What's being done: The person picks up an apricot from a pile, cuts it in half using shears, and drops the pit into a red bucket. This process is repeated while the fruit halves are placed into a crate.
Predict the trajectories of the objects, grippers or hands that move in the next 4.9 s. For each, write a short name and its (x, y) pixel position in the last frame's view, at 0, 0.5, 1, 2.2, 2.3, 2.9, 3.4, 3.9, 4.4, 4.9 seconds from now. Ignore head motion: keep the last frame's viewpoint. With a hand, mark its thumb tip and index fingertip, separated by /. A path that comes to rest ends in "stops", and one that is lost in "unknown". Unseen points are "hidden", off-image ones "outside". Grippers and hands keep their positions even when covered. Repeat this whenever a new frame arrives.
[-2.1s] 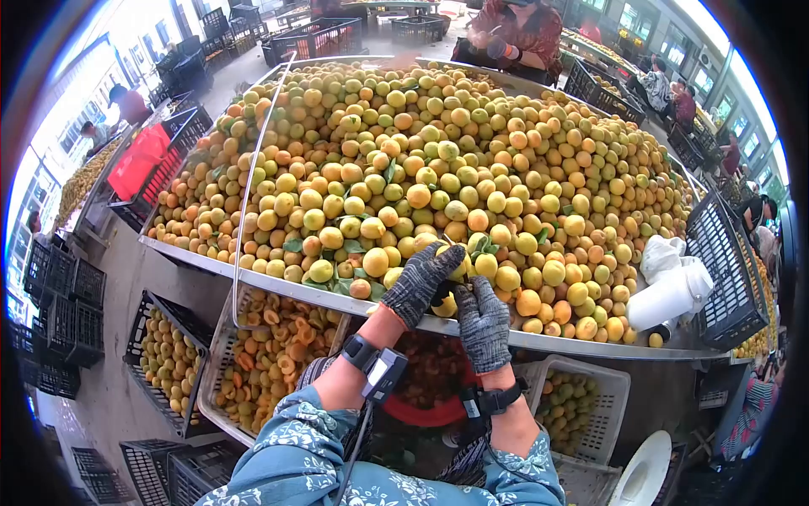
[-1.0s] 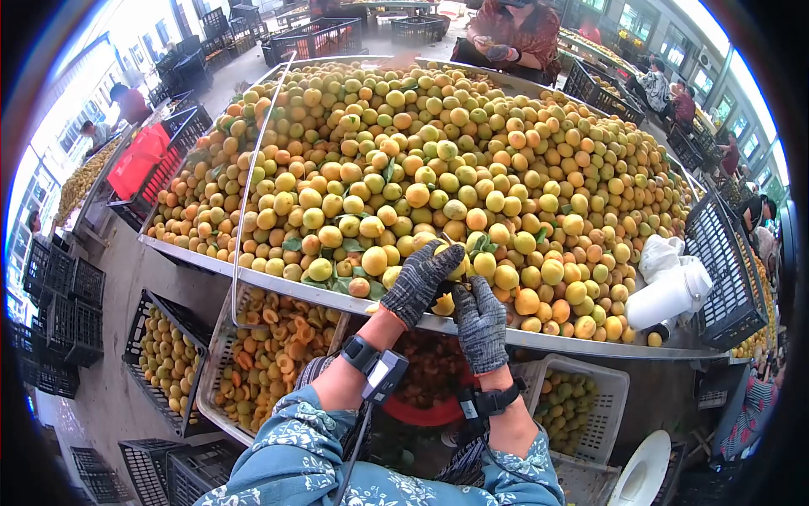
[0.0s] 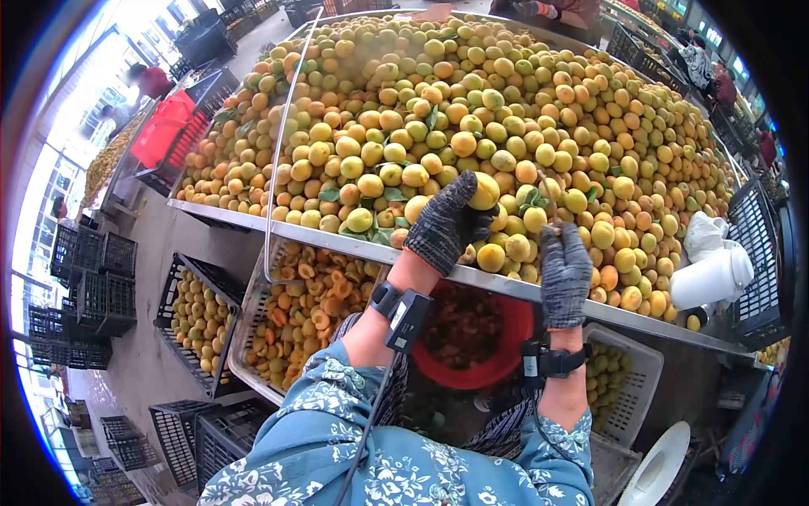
yellow apricot: (482, 192) (503, 210) (517, 229) hidden hidden (546, 232) (516, 245) (517, 238) (518, 231) (520, 223)
red-handled shears: (555, 223) (551, 232) (568, 251) stops
left hand: (465, 176)/(478, 186) (487, 190)/(513, 209) (506, 200)/(533, 225) (542, 243)/(540, 240) (545, 241)/(544, 240) (527, 198)/(547, 229) (511, 215)/(522, 218) (517, 244)/(522, 224) (519, 248)/(525, 224) (501, 196)/(528, 210)
right hand: (542, 235)/(547, 229) (536, 231)/(553, 210) (506, 233)/(527, 217) (532, 239)/(523, 225) (549, 240)/(530, 221) (553, 242)/(565, 216) (513, 245)/(518, 219) (525, 230)/(520, 218) (530, 228)/(520, 219) (515, 237)/(527, 207)

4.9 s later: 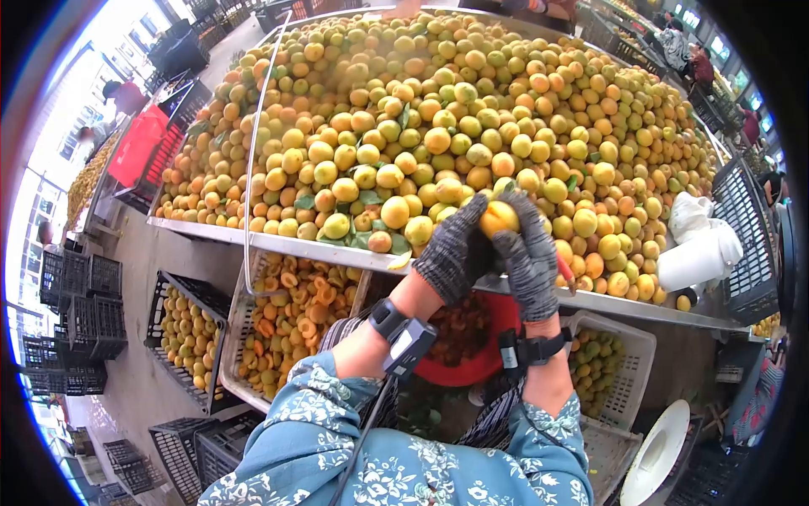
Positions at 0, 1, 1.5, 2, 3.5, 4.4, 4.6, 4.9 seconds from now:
yellow apricot: (498, 219) (499, 231) (522, 232) (543, 234) hidden hidden hidden hidden
left hand: (478, 193)/(507, 205) (495, 231)/(493, 218) (521, 238)/(526, 215) (551, 227)/(555, 206) (483, 244)/(496, 221) (494, 215)/(495, 213) (494, 230)/(491, 214) (491, 239)/(491, 216)
right hand: (495, 234)/(505, 202) (494, 226)/(502, 219) (518, 225)/(509, 216) (559, 225)/(542, 212) (502, 236)/(498, 216) (507, 225)/(498, 208) (502, 227)/(493, 207) (505, 229)/(493, 213)

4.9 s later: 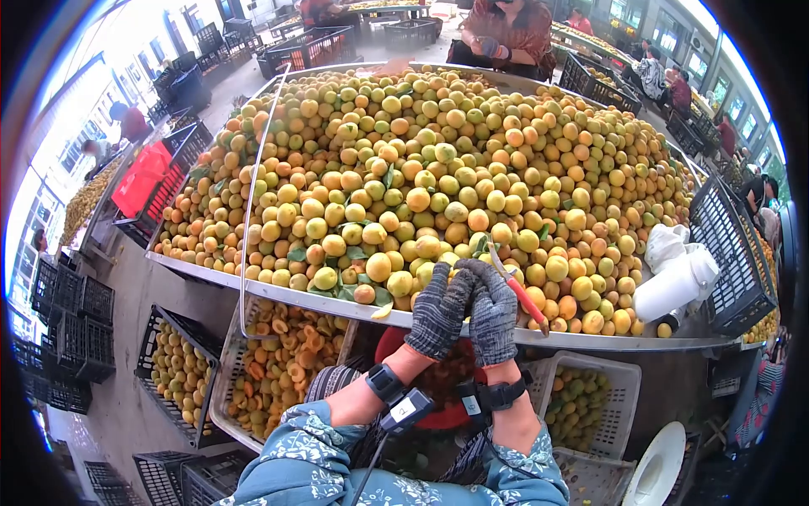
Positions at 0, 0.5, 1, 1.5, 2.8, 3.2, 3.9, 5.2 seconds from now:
yellow apricot: hidden (460, 281) (435, 259) (431, 253) (432, 254) (450, 260) (447, 261) (444, 260)
red-handled shears: (512, 283) (512, 283) (515, 282) (534, 264) (463, 296) (461, 290) stops
left hand: (464, 290)/(464, 269) (451, 261)/(457, 266) (432, 254)/(444, 240) (434, 260)/(436, 237) (411, 247)/(441, 241) (434, 255)/(449, 250) (432, 246)/(451, 252) (443, 250)/(451, 252)
right hand: (474, 280)/(464, 266) (515, 273)/(515, 260) (518, 299)/(532, 288) (528, 280)/(532, 271) (470, 303)/(464, 303) (466, 294)/(458, 290) (461, 291)/(452, 289) (458, 299)/(450, 294)

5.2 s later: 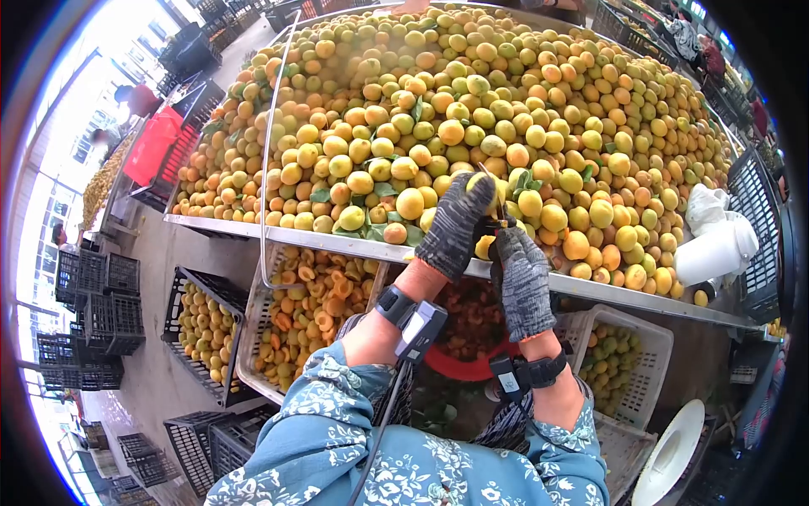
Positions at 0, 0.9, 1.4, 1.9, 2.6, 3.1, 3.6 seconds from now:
yellow apricot: (484, 194) (490, 195) (485, 191) (482, 184) (522, 219) (515, 211) (512, 235)
red-handled shears: (502, 224) (497, 225) (491, 226) (575, 221) (582, 239) stops
left hand: (484, 182)/(492, 184) (479, 179)/(498, 185) (471, 173)/(484, 174) (462, 163)/(485, 174) (520, 226)/(527, 200) (528, 215)/(523, 189) (497, 203)/(521, 209)
right hand: (500, 239)/(491, 232) (490, 249)/(489, 228) (490, 246)/(488, 229) (565, 232)/(581, 224) (524, 242)/(536, 204) (534, 222)/(539, 201) (496, 242)/(519, 208)

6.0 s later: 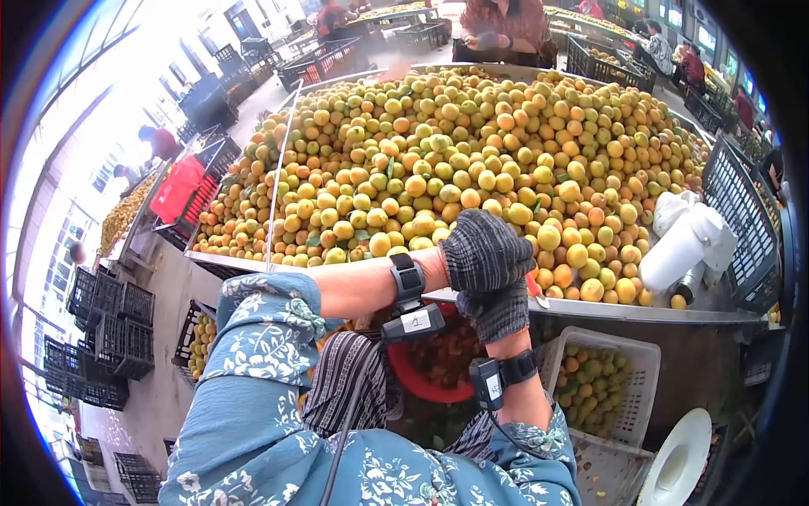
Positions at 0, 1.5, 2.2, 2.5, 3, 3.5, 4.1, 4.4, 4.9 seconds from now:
yellow apricot: hidden (447, 249) (439, 237) (439, 237) (439, 236) (439, 236) (421, 236) (433, 235) hidden
left hand: (520, 260)/(501, 252) (433, 227)/(454, 235) (435, 254)/(430, 232) (441, 254)/(435, 232) (448, 239)/(451, 239) (430, 230)/(437, 227) (422, 229)/(435, 221) (425, 227)/(438, 222) (439, 247)/(440, 229)
right hand: (481, 277)/(474, 236) (435, 261)/(445, 234) (434, 241)/(436, 226) (438, 235)/(435, 224) (452, 231)/(446, 226) (443, 228)/(440, 219) (423, 239)/(422, 219) (428, 239)/(427, 219) (440, 237)/(435, 220)

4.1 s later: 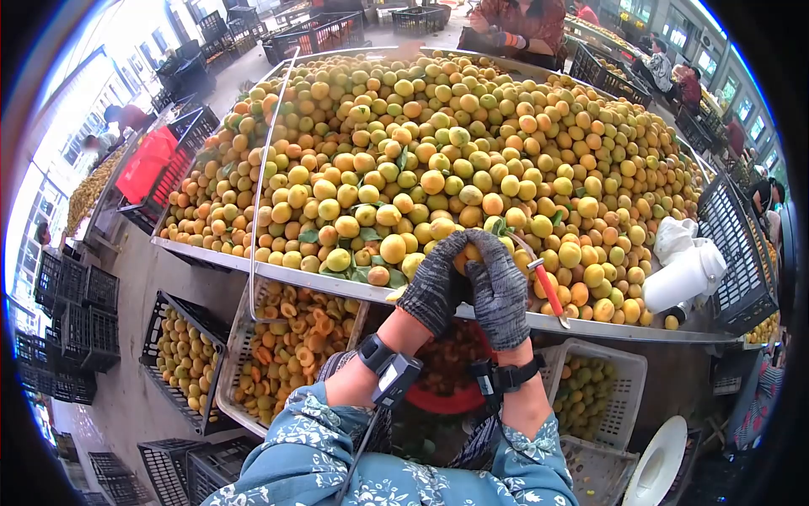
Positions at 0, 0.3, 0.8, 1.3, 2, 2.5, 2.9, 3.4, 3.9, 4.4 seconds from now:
yellow apricot: (468, 256) (475, 252) hidden hidden (478, 266) (483, 261) (487, 273) (475, 262) (479, 271) (479, 291)
left hand: (469, 247)/(480, 237) (461, 239)/(473, 233) (477, 264)/(478, 244) (476, 271)/(478, 253) (474, 271)/(477, 258) (479, 282)/(479, 261) (483, 273)/(487, 261) (457, 238)/(485, 251) (468, 255)/(477, 251) (476, 274)/(478, 267)
right hand: (474, 261)/(474, 236) (479, 260)/(477, 236) (487, 257)/(482, 236) (483, 257)/(475, 246) (480, 269)/(472, 254) (484, 265)/(478, 251) (510, 258)/(511, 246) (523, 262)/(513, 261) (470, 289)/(486, 252) (469, 308)/(483, 275)

